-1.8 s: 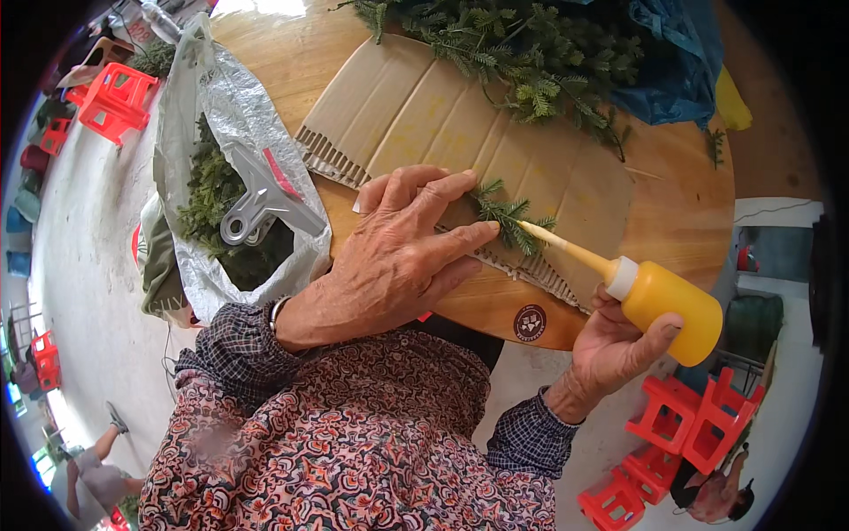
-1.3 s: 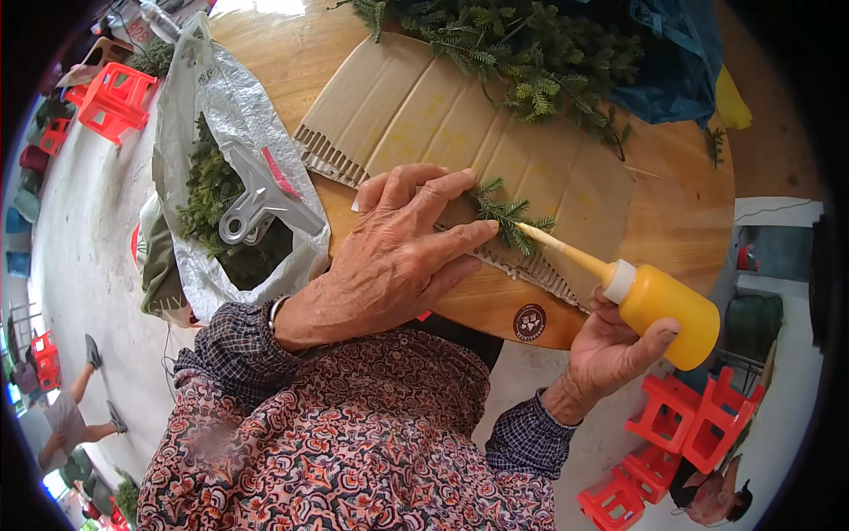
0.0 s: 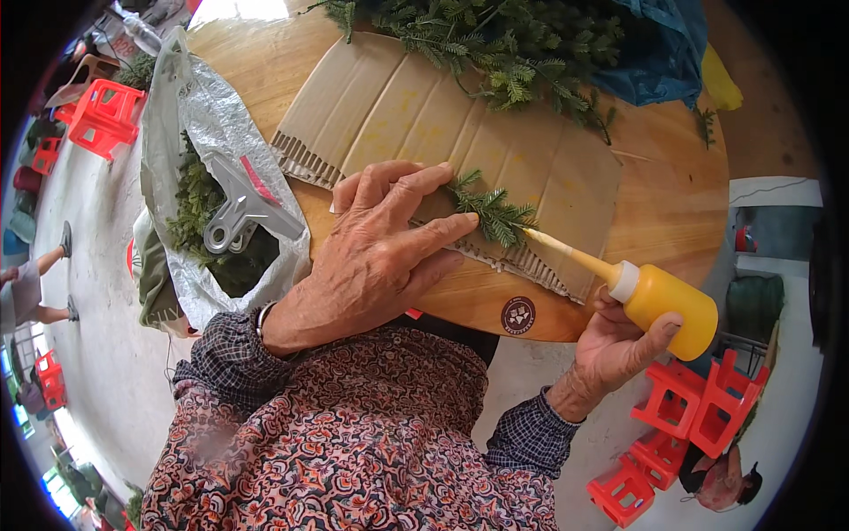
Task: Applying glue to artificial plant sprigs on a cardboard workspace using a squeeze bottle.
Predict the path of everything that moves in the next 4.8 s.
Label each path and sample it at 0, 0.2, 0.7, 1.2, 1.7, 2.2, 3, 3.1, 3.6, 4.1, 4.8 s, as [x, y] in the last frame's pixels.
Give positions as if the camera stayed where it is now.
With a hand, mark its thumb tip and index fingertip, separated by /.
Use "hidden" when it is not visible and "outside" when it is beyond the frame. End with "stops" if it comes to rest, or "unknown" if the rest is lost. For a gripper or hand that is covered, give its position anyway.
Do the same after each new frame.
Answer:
yellow squeeze glue bottle: [659, 307] [660, 307] [659, 304] [661, 309] [672, 306] [667, 270] [660, 279] [660, 280] [660, 280] [667, 285] [666, 288]
green artificial fir sprig: [492, 211] [493, 212] [492, 212] [493, 213] [491, 210] [188, 190] hidden hidden hidden hidden hidden
green artificial fir sprig: hidden hidden hidden hidden hidden hidden hidden hidden [429, 12] [501, 193] [475, 257]
left hand: [447, 260]/[469, 224] [446, 261]/[469, 225] [444, 261]/[468, 223] [443, 261]/[467, 223] [438, 249]/[461, 223] [188, 230]/[187, 211] [406, 45]/[389, 47] [408, 51]/[389, 56] [387, 2]/outside [433, 193]/[440, 182] [449, 232]/[466, 223]
right hand: [684, 324]/[665, 283] [683, 323]/[663, 283] [682, 320]/[662, 282] [682, 323]/[663, 286] [690, 323]/[674, 281] [687, 295]/[663, 237] [679, 301]/[656, 251] [679, 302]/[656, 251] [678, 305]/[655, 253] [688, 313]/[663, 257] [690, 316]/[664, 266]

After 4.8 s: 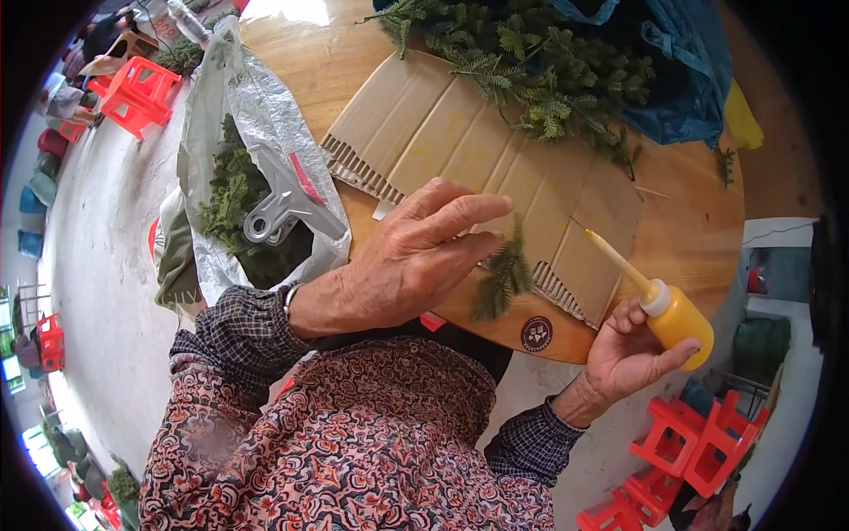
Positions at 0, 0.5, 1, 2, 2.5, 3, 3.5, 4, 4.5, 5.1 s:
yellow squeeze glue bottle: [675, 320] [678, 323] [676, 326] [658, 325] [655, 319] [655, 323] [660, 334] [664, 346] [662, 350] [658, 362]
green artificial fir sprig: [504, 275] [516, 286] [491, 255] [538, 256] stops
left hand: [482, 249]/[499, 242] [511, 246]/[528, 234] [483, 245]/[524, 233] [483, 275]/[515, 242] unknown
right hand: [696, 348]/[675, 299] [701, 350]/[674, 295] [697, 353]/[675, 296] [677, 346]/[663, 290] [672, 334]/[658, 283] [673, 336]/[659, 289] [678, 347]/[664, 302] [681, 360]/[671, 313] [681, 364]/[669, 317] [676, 377]/[665, 329]

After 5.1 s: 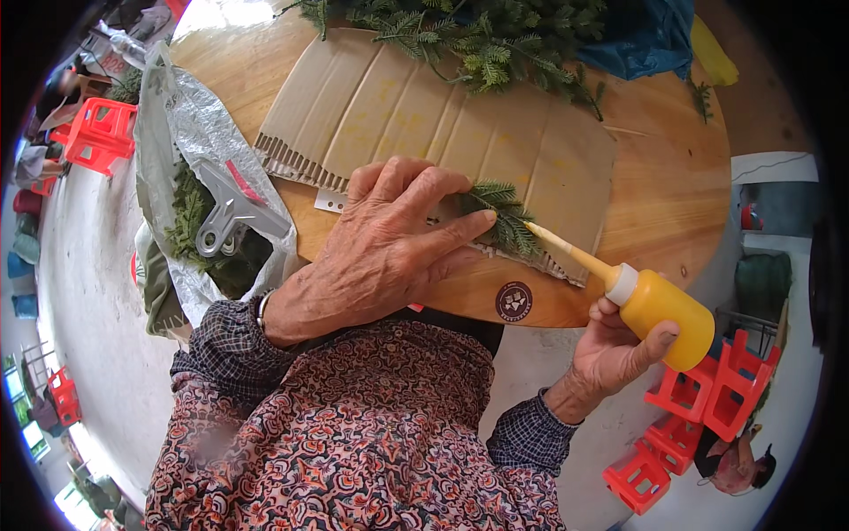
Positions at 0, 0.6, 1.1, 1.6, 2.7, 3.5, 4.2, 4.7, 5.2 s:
yellow squeeze glue bottle: [658, 315] [656, 322] [655, 328] [654, 334] [696, 264] [670, 247] [667, 255] [682, 274] [675, 268]
green artificial fir sprig: [503, 218] [503, 217] [504, 216] [505, 215] [430, 200] hidden hidden hidden hidden
green artificial fir sprig: hidden hidden hidden hidden hidden [410, 41] [396, 68] [469, 190] [470, 189]

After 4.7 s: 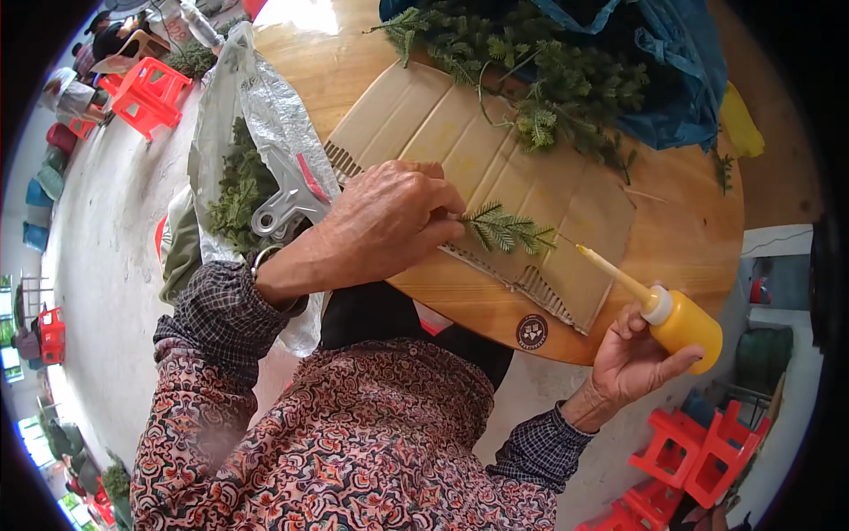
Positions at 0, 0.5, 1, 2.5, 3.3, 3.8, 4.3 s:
yellow squeeze glue bottle: [681, 328] [675, 321] [646, 294] [663, 294] [669, 305] [671, 308] [672, 312]
left hand: [449, 229]/[443, 218] [467, 283]/[487, 238] [466, 290]/[484, 243] stops
right hand: [700, 357]/[680, 290] [696, 352]/[674, 284] [663, 310]/[643, 252] [681, 302]/[666, 264] [685, 315]/[667, 281] [688, 317]/[669, 286] [692, 318]/[669, 292]

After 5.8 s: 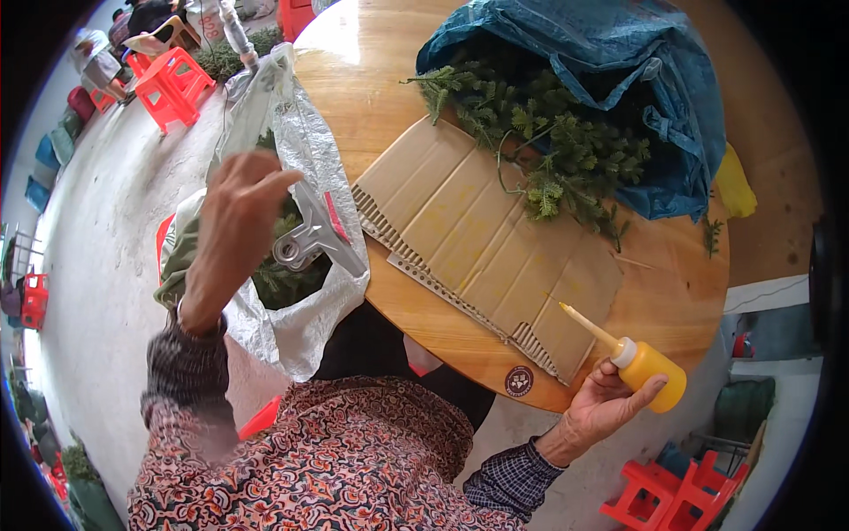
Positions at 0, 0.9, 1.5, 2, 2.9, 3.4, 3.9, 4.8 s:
yellow squeeze glue bottle: [649, 372] [645, 375] [643, 373] [644, 374] [646, 374] [646, 374] [649, 375] [644, 349]
small light-green fir sprig: [543, 198] [543, 198] [558, 177] [539, 199] [539, 199] [545, 204] [514, 278] [522, 282]
thin curved green stem: [500, 159] [523, 130] [515, 136] [489, 47] hidden hidden hidden hidden
left hand: [288, 188]/[298, 179] [496, 142]/[510, 144] [476, 147]/[493, 140] [489, 80]/[508, 68] [443, 428]/[456, 426] [515, 213]/[504, 207] [462, 270]/[477, 258] [479, 310]/[506, 283]
right hand: [664, 382]/[645, 358] [664, 389]/[646, 359] [661, 385]/[643, 358] [661, 385]/[645, 358] [662, 385]/[648, 356] [665, 388]/[651, 358] [668, 387]/[649, 359] [664, 358]/[643, 330]

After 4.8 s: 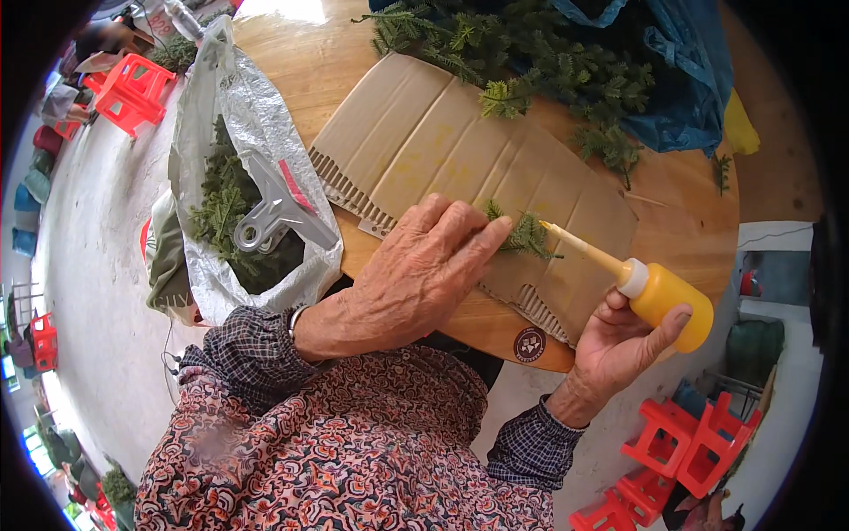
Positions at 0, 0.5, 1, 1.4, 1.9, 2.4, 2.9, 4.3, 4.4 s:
yellow squeeze glue bottle: [665, 303] [661, 307] [663, 313] [658, 308] [667, 312] [669, 311] [672, 306] [670, 324] [669, 325]
left hand: [476, 268]/[503, 234] [475, 272]/[501, 243] [476, 273]/[502, 243] [476, 270]/[501, 242] [475, 272]/[500, 244] [475, 272]/[501, 244] [475, 273]/[500, 245] [493, 279]/[525, 248] [495, 288]/[528, 257]
right hand: [688, 314]/[662, 279] [685, 322]/[663, 283] [683, 324]/[661, 281] [679, 318]/[661, 278] [688, 323]/[670, 288] [688, 321]/[670, 276] [686, 311]/[671, 273] [683, 331]/[668, 298] [680, 332]/[666, 300]

